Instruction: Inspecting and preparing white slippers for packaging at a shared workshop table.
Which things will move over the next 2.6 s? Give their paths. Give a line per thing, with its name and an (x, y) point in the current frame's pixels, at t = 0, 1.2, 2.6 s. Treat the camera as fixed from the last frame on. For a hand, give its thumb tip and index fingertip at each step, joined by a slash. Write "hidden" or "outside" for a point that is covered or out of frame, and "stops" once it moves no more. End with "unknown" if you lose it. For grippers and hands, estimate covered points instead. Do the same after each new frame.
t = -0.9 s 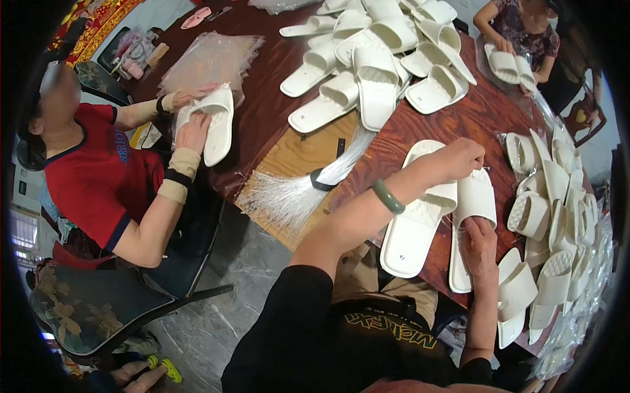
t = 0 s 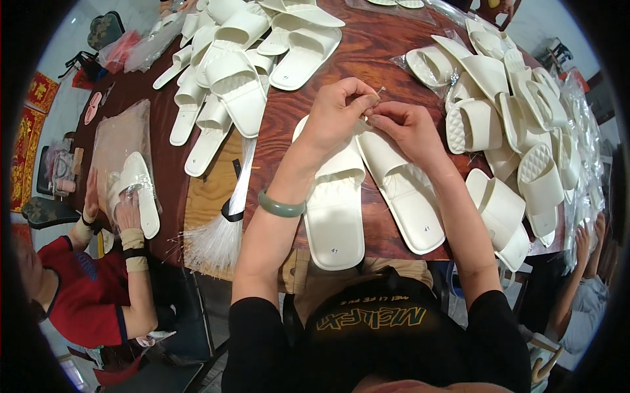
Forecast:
white slide slipper: (402, 189) (391, 180) (393, 190)
thin plastic loop fastener: (373, 103) (350, 87) hidden
left hand: (375, 98)/(377, 99) (340, 74)/(345, 72) (338, 94)/(344, 92)
right hand: (374, 120)/(371, 116) (362, 92)/(356, 87) (358, 100)/(353, 93)

